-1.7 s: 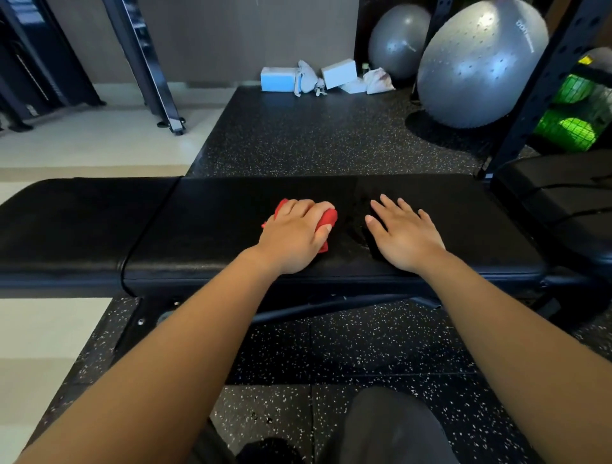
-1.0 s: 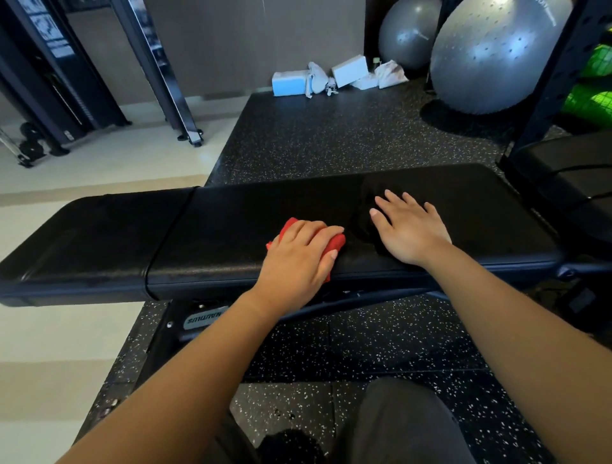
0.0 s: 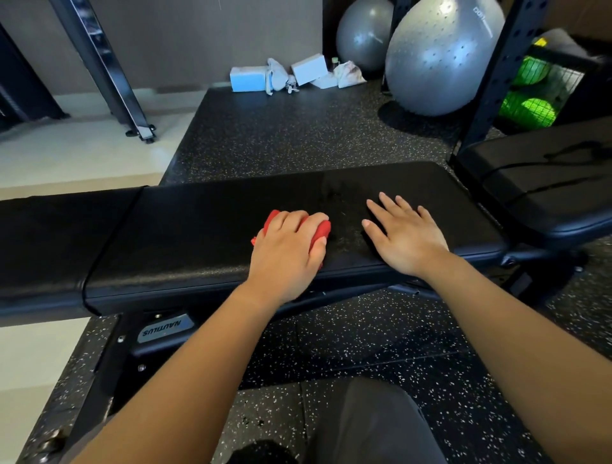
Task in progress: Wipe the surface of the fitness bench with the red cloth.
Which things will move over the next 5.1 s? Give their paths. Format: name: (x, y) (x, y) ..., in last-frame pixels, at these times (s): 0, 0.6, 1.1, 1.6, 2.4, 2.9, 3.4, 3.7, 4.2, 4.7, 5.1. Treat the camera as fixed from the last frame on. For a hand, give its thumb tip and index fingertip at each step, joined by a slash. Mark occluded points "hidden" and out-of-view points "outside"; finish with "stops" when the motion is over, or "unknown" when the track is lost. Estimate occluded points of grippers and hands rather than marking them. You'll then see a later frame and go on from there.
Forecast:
red cloth: (295, 231) (310, 217) (306, 239) (314, 236) (141, 252) (132, 258) (59, 259) (141, 255) (277, 224) (274, 225) (280, 224)
left hand: (321, 235)/(323, 215) (339, 213)/(337, 196) (337, 244)/(336, 222) (341, 251)/(341, 229) (164, 255)/(167, 235) (150, 264)/(154, 240) (72, 256)/(74, 239) (167, 252)/(175, 239) (305, 223)/(307, 207) (299, 230)/(307, 211) (306, 229)/(309, 208)
right hand: (365, 220)/(368, 198) (377, 210)/(376, 194) (380, 210)/(378, 195) (381, 210)/(378, 195) (224, 242)/(229, 219) (200, 246)/(207, 220) (198, 246)/(205, 221) (211, 239)/(214, 218) (344, 219)/(346, 202) (345, 224)/(347, 204) (344, 221)/(347, 207)

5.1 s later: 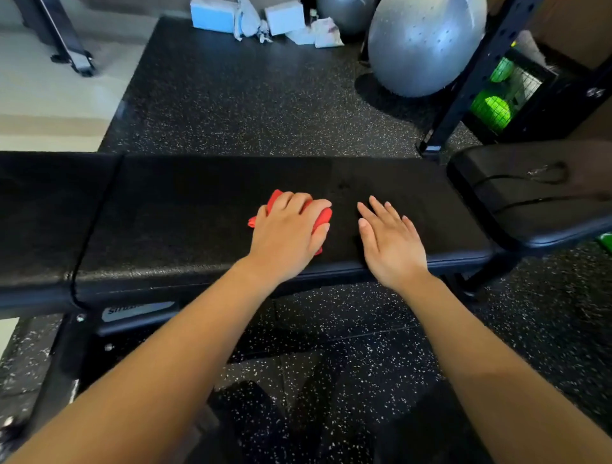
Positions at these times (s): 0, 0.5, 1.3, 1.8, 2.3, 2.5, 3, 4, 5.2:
red cloth: (295, 216) (313, 200) (330, 170) (330, 158) (334, 172) (334, 169) (343, 157) (361, 162) (373, 168)
left hand: (324, 225)/(324, 201) (342, 200)/(339, 179) (358, 166)/(350, 147) (357, 154)/(350, 140) (360, 172)/(356, 152) (362, 166)/(355, 148) (369, 156)/(361, 139) (387, 163)/(379, 144) (399, 170)/(394, 152)
right hand: (362, 219)/(359, 202) (395, 189)/(391, 173) (399, 190)/(393, 171) (394, 180)/(387, 163) (400, 179)/(394, 163) (411, 179)/(404, 162) (410, 178)/(403, 162) (421, 190)/(421, 169) (427, 192)/(422, 175)

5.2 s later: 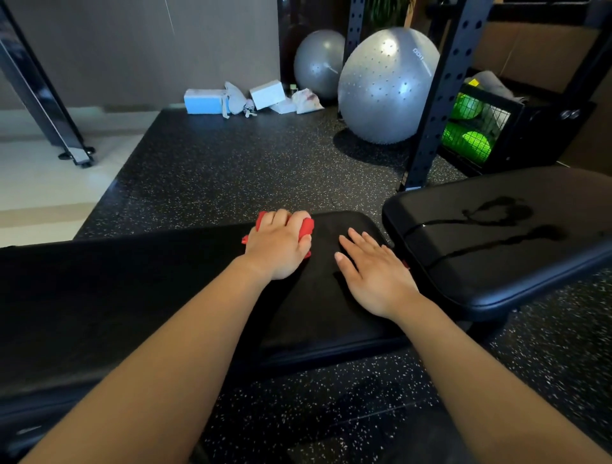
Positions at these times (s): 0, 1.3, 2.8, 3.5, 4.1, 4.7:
red cloth: (281, 232) (256, 301) (306, 250) (325, 225) (335, 215) (340, 234)
left hand: (308, 231)/(306, 210) (292, 302)/(292, 271) (339, 250)/(337, 228) (354, 228)/(353, 208) (363, 215)/(359, 198) (370, 234)/(368, 215)
right hand: (336, 253)/(339, 232) (337, 255)/(341, 234) (376, 243)/(378, 219) (392, 236)/(399, 211) (411, 227)/(411, 202) (412, 228)/(413, 204)

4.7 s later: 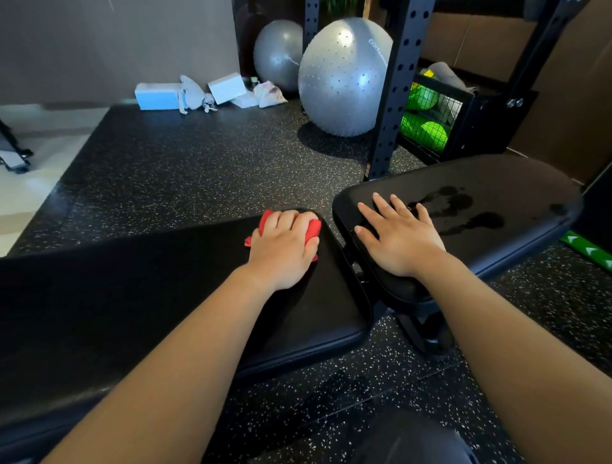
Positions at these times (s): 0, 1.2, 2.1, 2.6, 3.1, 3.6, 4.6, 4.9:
red cloth: (286, 233) (307, 259) (313, 257) (326, 266) (330, 303) (325, 297) (232, 278) (286, 262)
left hand: (316, 232)/(314, 212) (341, 264)/(341, 240) (346, 260)/(346, 241) (364, 268)/(363, 246) (369, 318)/(369, 288) (360, 314)/(362, 284) (269, 278)/(269, 250) (321, 264)/(322, 240)
right hand: (357, 224)/(360, 198) (362, 222)/(360, 202) (383, 215)/(381, 197) (396, 224)/(395, 204) (401, 227)/(398, 208) (403, 229)/(399, 210) (392, 228)/(394, 204) (391, 226)/(393, 204)

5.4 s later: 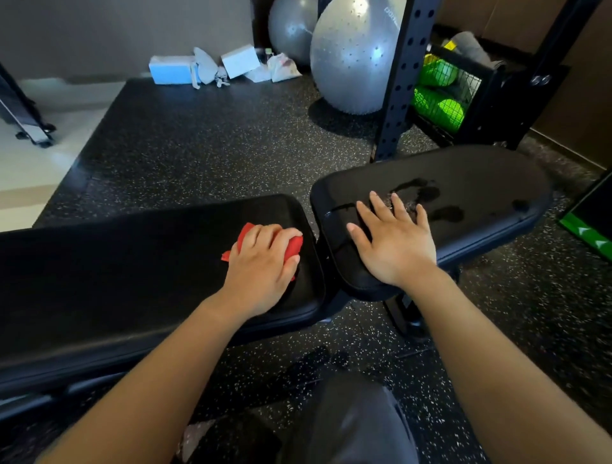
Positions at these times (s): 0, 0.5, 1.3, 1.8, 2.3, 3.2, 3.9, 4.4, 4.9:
red cloth: (266, 247) (282, 218) (284, 206) (287, 196) (341, 198) (341, 193) (348, 176) (350, 190) (350, 187)
left hand: (298, 256)/(298, 233) (309, 221)/(309, 203) (309, 206)/(311, 194) (302, 188)/(307, 177) (361, 193)/(360, 179) (365, 190)/(363, 177) (372, 172)/(373, 157) (371, 188)/(372, 171) (371, 187)/(372, 167)
right hand: (351, 223)/(358, 198) (354, 218)/(357, 195) (357, 219)/(358, 199) (391, 194)/(392, 170) (412, 194)/(414, 175) (411, 195)/(412, 175) stops

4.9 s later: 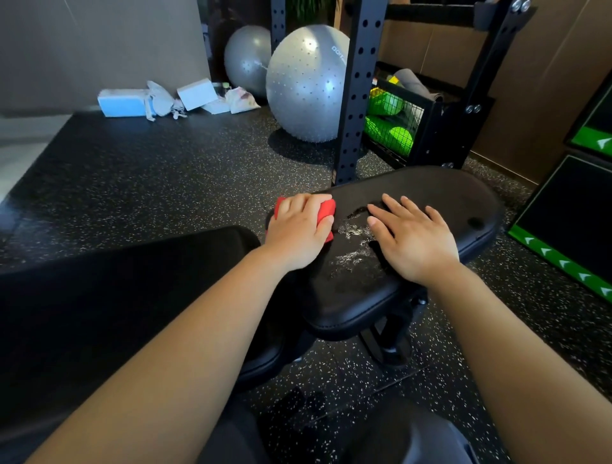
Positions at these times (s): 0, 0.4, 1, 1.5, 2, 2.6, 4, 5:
red cloth: (306, 214) (307, 237) (313, 258) (326, 216) (327, 232) (336, 199) (369, 180) (362, 199)
left hand: (328, 213)/(328, 192) (330, 236)/(332, 206) (338, 258)/(342, 233) (358, 212)/(357, 192) (359, 235)/(359, 205) (366, 195)/(367, 174) (401, 176)/(399, 159) (397, 200)/(390, 181)
right hand: (371, 217)/(367, 202) (372, 228)/(370, 206) (387, 219)/(391, 199) (395, 212)/(399, 190) (398, 225)/(402, 203) (406, 216)/(403, 195) (429, 202)/(424, 184) (427, 211)/(426, 197)

